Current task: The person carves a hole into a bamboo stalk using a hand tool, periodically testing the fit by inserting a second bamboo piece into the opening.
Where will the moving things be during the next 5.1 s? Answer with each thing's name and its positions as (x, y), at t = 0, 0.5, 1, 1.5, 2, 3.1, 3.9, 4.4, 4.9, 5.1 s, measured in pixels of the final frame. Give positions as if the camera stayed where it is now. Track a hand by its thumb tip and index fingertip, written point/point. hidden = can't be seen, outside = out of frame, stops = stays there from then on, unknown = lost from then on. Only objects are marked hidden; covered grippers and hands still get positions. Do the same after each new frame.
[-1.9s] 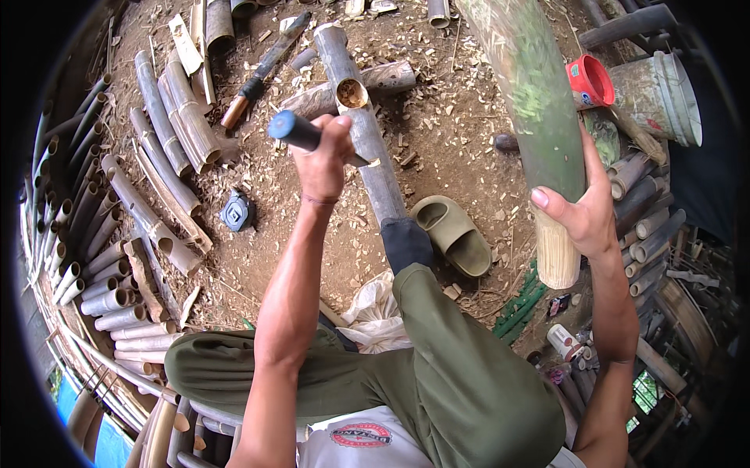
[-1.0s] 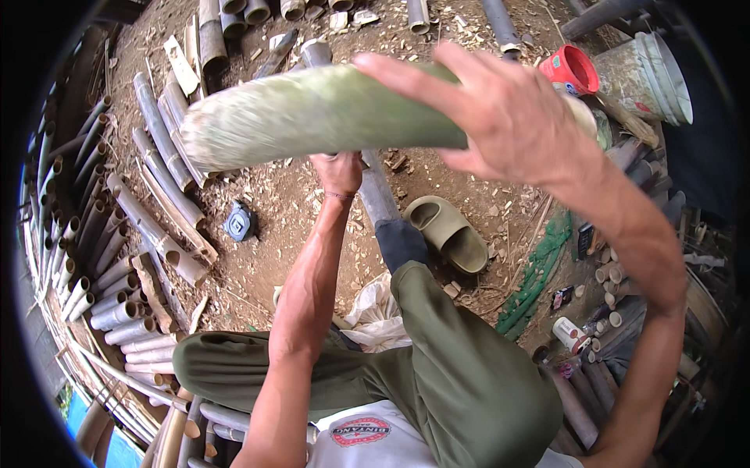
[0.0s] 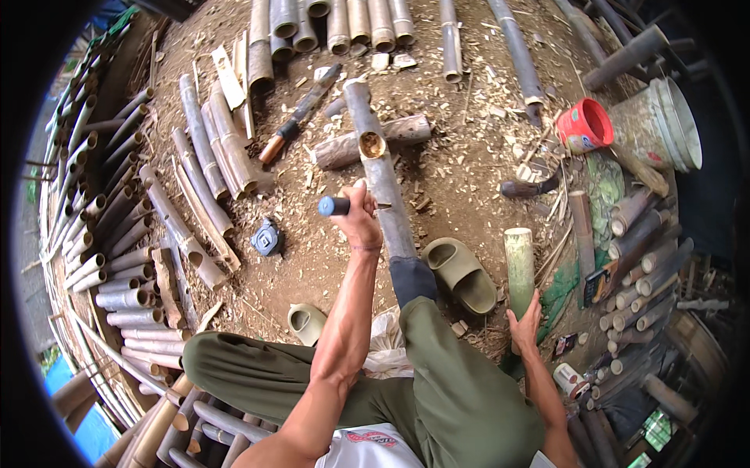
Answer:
blue-handled chisel: (352, 206) (342, 213) (340, 99) (532, 262) hidden (506, 193) (450, 180) (450, 186) (466, 212) (416, 218)
gray bamboo stalk with carved holes: (380, 175) (380, 175) (380, 175) (380, 175) (396, 207) (385, 181) (385, 174) (385, 175) (395, 194) (395, 194)
left hand: (377, 190)/(372, 211) (350, 195)/(354, 211) (400, 109)/(395, 110) (453, 250)/(447, 224) (412, 234)/(402, 232) (397, 192)/(377, 204) (397, 190)/(377, 204) (398, 189)/(378, 204) (444, 243)/(467, 213) (425, 218)/(430, 195)
right hand: (510, 313)/(540, 289) (507, 315)/(537, 291) (511, 308)/(538, 288) (527, 258)/(520, 250) (523, 326)/(528, 315) (499, 190)/(494, 175) (426, 190)/(419, 184) (431, 190)/(425, 186) (463, 177)/(452, 181) (468, 213)/(458, 209)

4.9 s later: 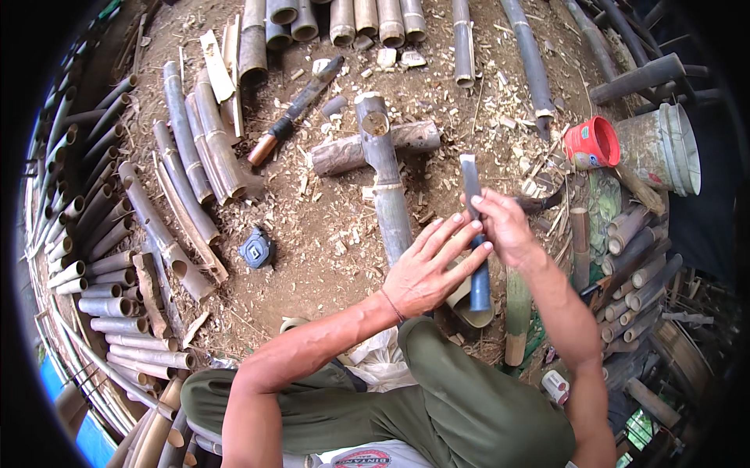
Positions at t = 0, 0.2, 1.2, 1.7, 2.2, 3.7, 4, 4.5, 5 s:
blue-handled chisel: (477, 234) (431, 248) (388, 143) (395, 152) (390, 134) (432, 282) (432, 282) (435, 257) (442, 249)
green bamboo mallet: (518, 309) (518, 309) (572, 242) (579, 150) (563, 66) hidden (484, 302) (569, 292) (608, 393)
left hand: (454, 268)/(483, 241) (439, 247)/(449, 224) (415, 130)/(405, 146) (420, 138)/(412, 162) (410, 121)/(403, 140) (444, 282)/(437, 276) (448, 276)/(434, 277) (453, 256)/(442, 255) (450, 264)/(446, 249)
right hand: (476, 197)/(463, 199) (479, 234)/(466, 228) (565, 302)/(546, 267) (547, 209)/(579, 128) unknown

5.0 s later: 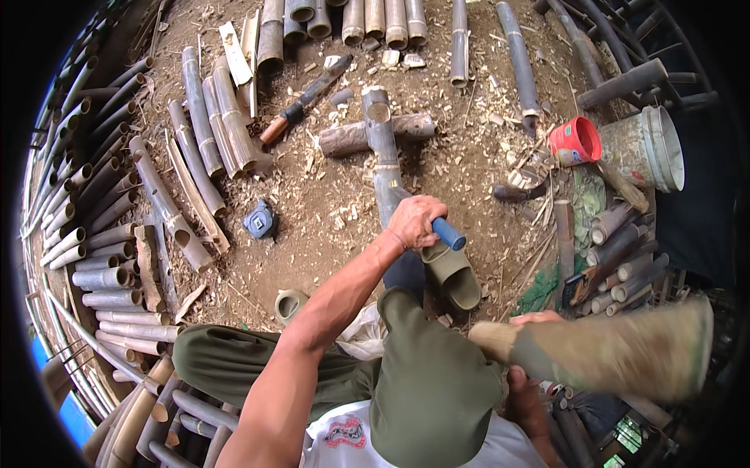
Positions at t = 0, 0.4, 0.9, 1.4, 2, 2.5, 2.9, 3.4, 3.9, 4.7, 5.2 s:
blue-handled chisel: (434, 221) (433, 226) (353, 118) (388, 141) (400, 146) (405, 148) (390, 162) (334, 56) (358, 152) (388, 149) (407, 153)
green bamboo mallet: (598, 349) (569, 326) (541, 261) (544, 236) (483, 57) (473, 114) (512, 217) (435, 252) (477, 144) (518, 161) (529, 133)
left hand: (441, 236)/(437, 222) (435, 230)/(436, 215) (378, 104)/(374, 125) (411, 138)/(400, 156) (421, 142)/(408, 159) (426, 155)/(414, 166) (431, 156)/(420, 173) (380, 45)/(362, 72) (384, 125)/(373, 150) (414, 141)/(402, 161) (431, 144)/(418, 161)
right hand: (493, 363)/(530, 307) (478, 350)/(504, 306) (493, 319)/(507, 283) (510, 294)/(516, 264) (536, 115)/(549, 42) (497, 180)/(513, 110) (502, 252)/(526, 209) (444, 300)/(466, 251) (468, 182)/(484, 141) (513, 204)/(521, 160) (511, 185)/(547, 116)

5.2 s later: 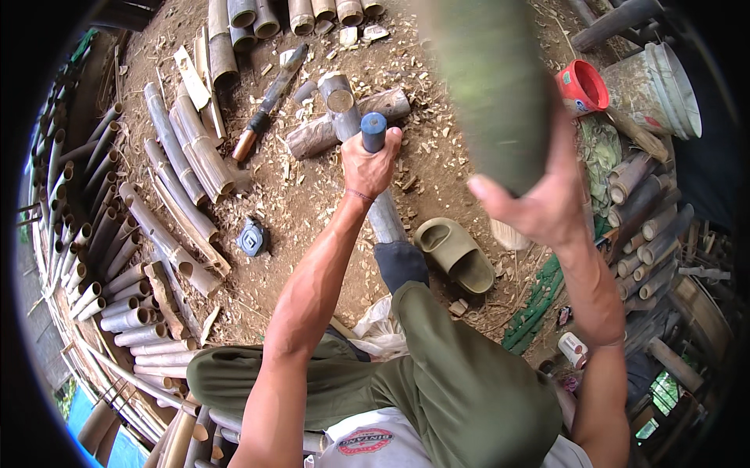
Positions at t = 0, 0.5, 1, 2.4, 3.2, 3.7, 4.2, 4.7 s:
blue-handled chisel: (373, 144) (374, 152) (376, 162) (335, 145) (340, 157) (325, 151) stops
green bamboo mallet: (498, 99) (401, 152) (542, 125) (512, 125) (333, 64) (474, 97) (460, 99) (439, 98)
left hand: (397, 128)/(388, 149) (398, 144)/(390, 144) (409, 142)/(390, 162) (359, 125)/(353, 150) (354, 135)/(350, 155) (345, 128)/(338, 150) stops
right hand: (485, 174)/(518, 71) (450, 218)/(448, 118) (540, 200)/(544, 128) (502, 210)/(514, 125) (443, 152)/(425, 8) (480, 184)/(499, 55) (467, 187)/(488, 54) (462, 201)/(475, 36)

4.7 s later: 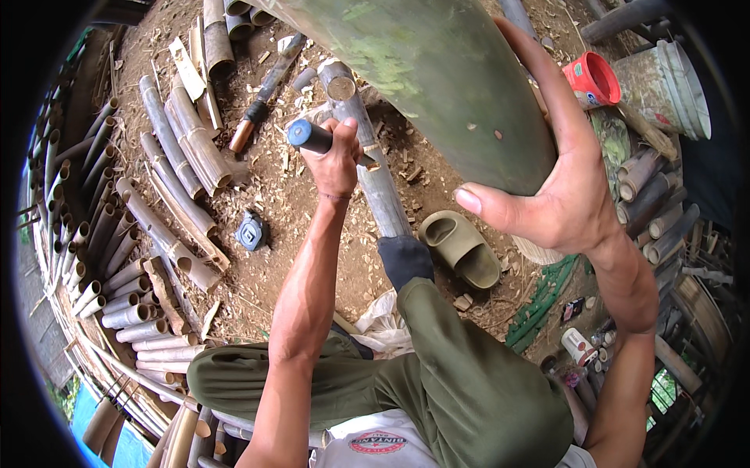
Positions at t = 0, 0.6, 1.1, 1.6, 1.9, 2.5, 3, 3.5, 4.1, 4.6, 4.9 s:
blue-handled chisel: (328, 144) (334, 145) (343, 132) (354, 118) (343, 138) (377, 169) (396, 193) (295, 200) (308, 219) stops
green bamboo mallet: (451, 88) (388, 61) (368, 125) (545, 124) (558, 134) (587, 139) (491, 192) (482, 219) stops
curved carving knife: (519, 148) (519, 148) (519, 148) (519, 148) (519, 148) (519, 148) (519, 148) (519, 148) (414, 191) (381, 201) (372, 206)
left hand: (350, 119)/(344, 145) (347, 118)/(348, 142) (351, 126)/(357, 124) (394, 100)/(384, 130) (363, 110)/(358, 137) (400, 134)/(393, 160) (415, 173)/(406, 180) (304, 180)/(291, 180) (423, 232)/(437, 250) (396, 238)/(421, 268) (401, 239)/(420, 239)
right hand: (483, 209)/(503, 21) (443, 175)/(444, 12) (429, 155)/(360, 88) (545, 204)/(577, 113) (549, 207)/(576, 130) (530, 251)/(569, 159) (489, 257)/(519, 191) (538, 138)/(544, 156) (425, 190)/(422, 195) (400, 199)/(394, 201) (391, 201)/(385, 194)

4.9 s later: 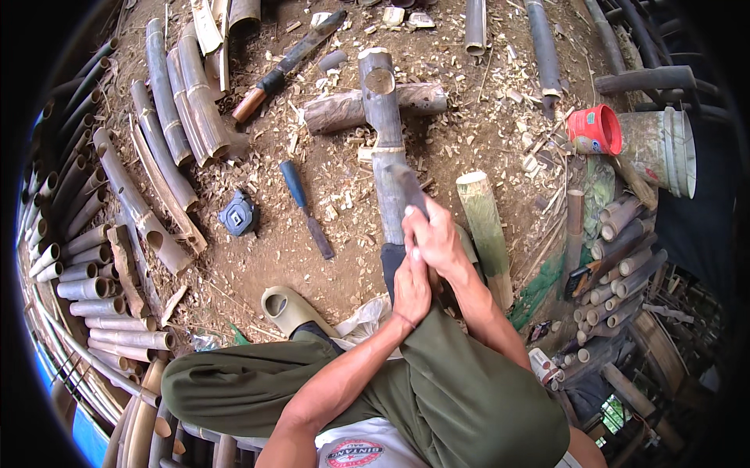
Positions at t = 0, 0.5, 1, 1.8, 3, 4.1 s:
green bamboo mallet: (486, 239) (486, 239) (486, 239) (486, 239) (486, 239) (480, 218)
gray bamboo stalk with carved holes: (388, 157) (388, 157) (388, 157) (390, 157) (391, 155) (378, 186)
curved carving knife: (415, 213) (415, 217) (405, 218) (455, 175) (452, 160) (535, 232)
left hand: (415, 248)/(427, 249) (412, 256)/(425, 246) (406, 246)/(422, 249) (422, 237)/(382, 241) (419, 241)/(382, 240) (406, 212)/(374, 213)
right hand: (412, 207)/(405, 199) (412, 211)/(410, 188) (402, 203)/(402, 179) (438, 195)/(439, 186) (430, 184)/(428, 180) (481, 271)/(508, 249)

